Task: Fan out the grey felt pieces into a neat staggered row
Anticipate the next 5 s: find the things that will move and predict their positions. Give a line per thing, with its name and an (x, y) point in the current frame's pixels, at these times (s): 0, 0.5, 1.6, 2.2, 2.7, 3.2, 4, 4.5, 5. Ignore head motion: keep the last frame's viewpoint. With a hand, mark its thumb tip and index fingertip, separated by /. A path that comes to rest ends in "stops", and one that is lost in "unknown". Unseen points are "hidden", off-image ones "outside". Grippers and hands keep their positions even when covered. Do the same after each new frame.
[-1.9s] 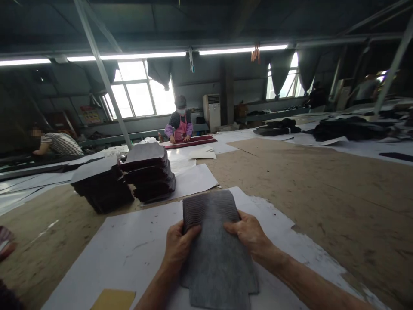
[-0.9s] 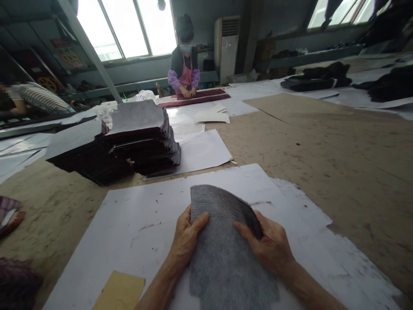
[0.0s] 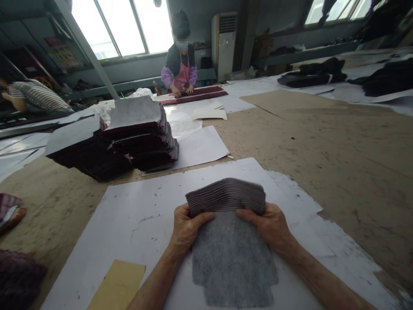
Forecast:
stack of grey felt pieces: (230, 241) (231, 245) (231, 249) (228, 229) (230, 239) (230, 230) (232, 229) (234, 224) (232, 227)
left hand: (212, 213)/(207, 206) (215, 219)/(214, 207) (212, 215)/(209, 211) (211, 206)/(211, 201) stops
right hand: (238, 211)/(238, 205) (242, 215)/(238, 204) (239, 218)/(238, 211) (240, 212)/(235, 200) (240, 213)/(239, 202) (241, 207)/(243, 203) (244, 209)/(239, 202) (247, 205)/(240, 199) (241, 211)/(238, 195)

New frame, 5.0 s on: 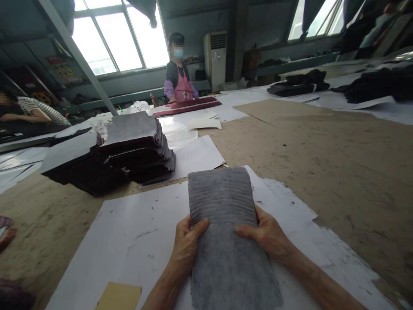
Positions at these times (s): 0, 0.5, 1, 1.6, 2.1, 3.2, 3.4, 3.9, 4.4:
stack of grey felt pieces: (228, 239) (231, 247) (228, 249) (225, 229) (224, 224) (225, 230) stops
left hand: (209, 218)/(209, 212) (212, 223)/(211, 216) (207, 226)/(194, 201) (210, 231)/(204, 205) (198, 205)/(197, 195) (198, 197)/(191, 206) (196, 199)/(190, 207) (195, 201)/(188, 207) (196, 204)/(189, 211)
right hand: (237, 222)/(234, 205) (237, 218)/(236, 205) (238, 221)/(245, 194) (241, 212)/(244, 200) (242, 191)/(240, 184) unknown

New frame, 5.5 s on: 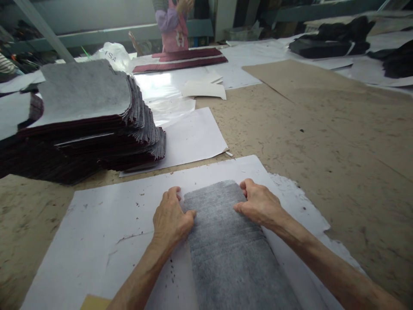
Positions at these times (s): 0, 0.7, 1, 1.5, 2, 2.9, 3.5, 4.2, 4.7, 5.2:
stack of grey felt pieces: (229, 250) (231, 249) (231, 248) (230, 251) (228, 249) (232, 250) (231, 253) (232, 255) (235, 255) (226, 235)
left hand: (190, 209)/(180, 190) (190, 211)/(192, 200) (190, 211)/(191, 197) (190, 211)/(192, 205) (188, 223)/(187, 234) (191, 227)/(190, 238) (189, 233)/(188, 247) (190, 235)/(187, 246) (190, 235)/(187, 243) (206, 196)/(199, 180)
right hand: (240, 204)/(240, 191) (238, 202)/(231, 188) (238, 201)/(232, 191) (237, 202)/(238, 204) (244, 210)/(257, 220) (246, 212)/(257, 220) (244, 213)/(256, 220) (239, 211)/(250, 201) (239, 212)/(247, 212) (241, 197)/(241, 186)

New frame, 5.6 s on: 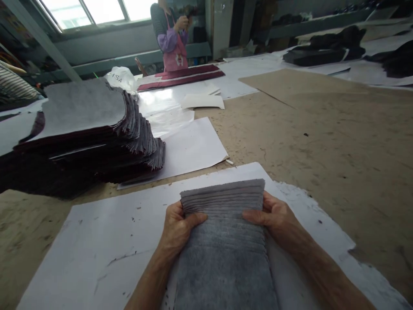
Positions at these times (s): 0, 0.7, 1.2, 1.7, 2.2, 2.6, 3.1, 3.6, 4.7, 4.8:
stack of grey felt pieces: (225, 251) (229, 264) (232, 268) (234, 272) (230, 263) (228, 253) (231, 261) (225, 245) stops
left hand: (206, 214)/(203, 205) (205, 209)/(203, 200) (211, 223)/(208, 213) (203, 221)/(203, 214) (206, 210)/(203, 196) (207, 205)/(202, 189) (206, 221)/(202, 207) (202, 215)/(192, 194) (210, 205)/(206, 186) (211, 205)/(205, 187)
right hand: (244, 211)/(237, 195) (245, 221)/(237, 215) (239, 212)/(240, 207) (248, 222)/(244, 220) (240, 215)/(239, 205) (239, 207)/(237, 193) (247, 220)/(246, 211) (247, 213)/(248, 196) (237, 197)/(234, 184) (237, 197)/(238, 188)

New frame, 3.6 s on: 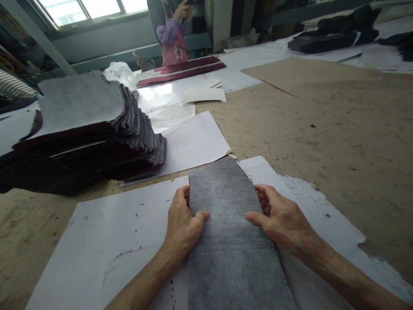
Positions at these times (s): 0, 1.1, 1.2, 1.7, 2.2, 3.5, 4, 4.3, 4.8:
stack of grey felt pieces: (229, 241) (228, 238) (228, 238) (228, 233) (228, 231) (227, 227) (227, 226) stops
left hand: (205, 211)/(195, 190) (213, 201)/(208, 182) (214, 201)/(207, 184) (195, 201)/(195, 211) (194, 199)/(194, 213) (195, 199)/(194, 211) (195, 199)/(195, 211) (195, 199)/(194, 208) (200, 196)/(198, 179)
right hand: (250, 208)/(251, 191) (241, 193)/(237, 180) (240, 192)/(241, 184) (250, 203)/(266, 213) (249, 199)/(261, 209) (251, 198)/(262, 206) (251, 199)/(262, 206) (250, 198)/(260, 206) (242, 188)/(235, 169)

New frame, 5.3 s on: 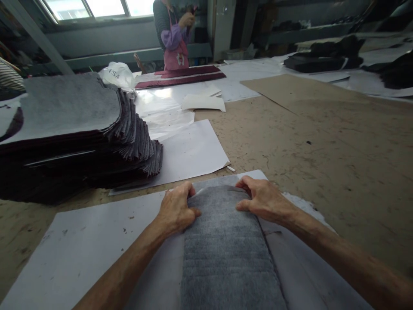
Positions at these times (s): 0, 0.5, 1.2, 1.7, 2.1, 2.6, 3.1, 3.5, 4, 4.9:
stack of grey felt pieces: (225, 248) (224, 246) (225, 242) (225, 241) (225, 239) (228, 258) (235, 281) (237, 288) (236, 302) outside
left hand: (196, 209)/(194, 197) (191, 214)/(185, 230) (190, 211)/(184, 229) (192, 210)/(186, 229) (192, 210)/(186, 229) (191, 209)/(189, 194) (201, 216)/(202, 195) unknown
right hand: (239, 202)/(239, 190) (252, 226)/(260, 236) (251, 213)/(260, 224) (253, 213)/(254, 208) (253, 213)/(254, 205) (243, 229)/(246, 201) outside/(203, 304) outside outside outside

